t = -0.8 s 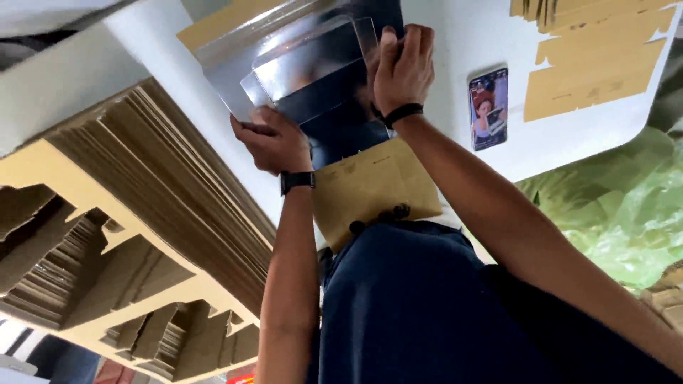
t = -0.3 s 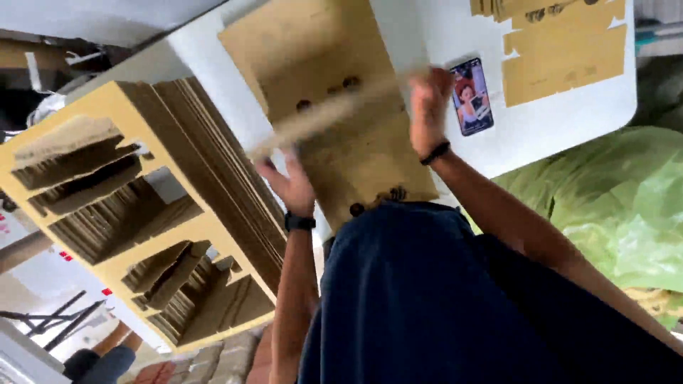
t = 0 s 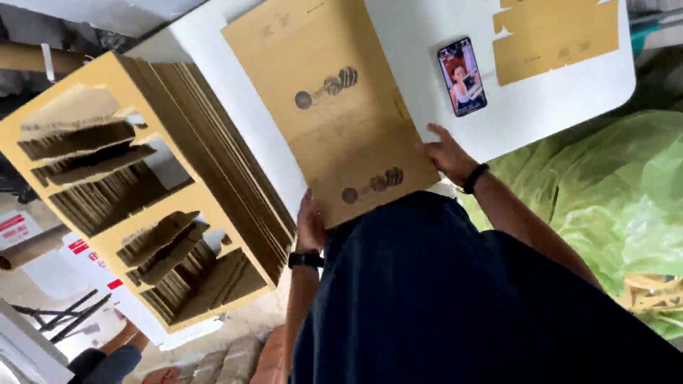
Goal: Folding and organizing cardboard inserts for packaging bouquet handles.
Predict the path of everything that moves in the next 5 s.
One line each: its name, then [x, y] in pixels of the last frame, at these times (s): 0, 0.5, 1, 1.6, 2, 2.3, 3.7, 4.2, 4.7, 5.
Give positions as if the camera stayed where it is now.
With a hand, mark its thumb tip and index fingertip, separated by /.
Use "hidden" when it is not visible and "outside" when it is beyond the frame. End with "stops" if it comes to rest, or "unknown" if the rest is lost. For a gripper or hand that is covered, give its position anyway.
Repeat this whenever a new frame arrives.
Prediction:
printed brown cardboard sheet with silver backing: [333, 109] [332, 116] [335, 112] [337, 115] [339, 115] [339, 114] [346, 120] [343, 117] stops
left hand: [315, 189]/[315, 175] [356, 223]/[318, 187] [349, 224]/[318, 192] [350, 226]/[323, 200] [348, 223]/[324, 203] [359, 230]/[330, 203] [340, 199]/[334, 204] [337, 197]/[332, 204] [336, 193]/[330, 201] [335, 186]/[322, 188]
right hand: [422, 150]/[427, 122] [418, 191]/[413, 140] [422, 188]/[407, 159] [427, 186]/[408, 162] [428, 186]/[407, 160] [430, 185]/[409, 158] [347, 203]/[358, 206] [347, 202]/[362, 201] [353, 200]/[357, 202] [357, 193]/[360, 196]

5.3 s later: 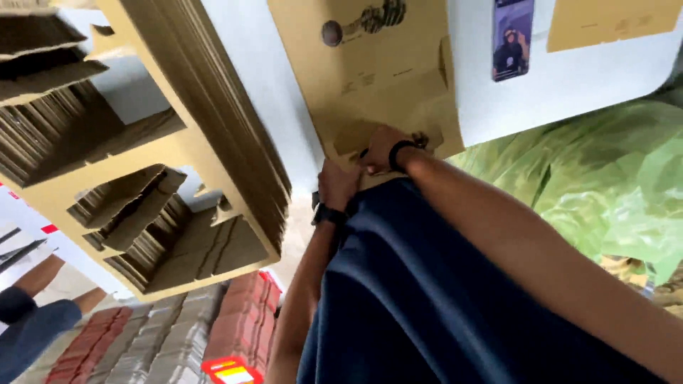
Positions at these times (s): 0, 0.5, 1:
printed brown cardboard sheet with silver backing: [369, 55] [350, 62] [364, 55]
right hand: [362, 166]/[374, 167] [359, 165]/[374, 167] [504, 121]/[504, 127]

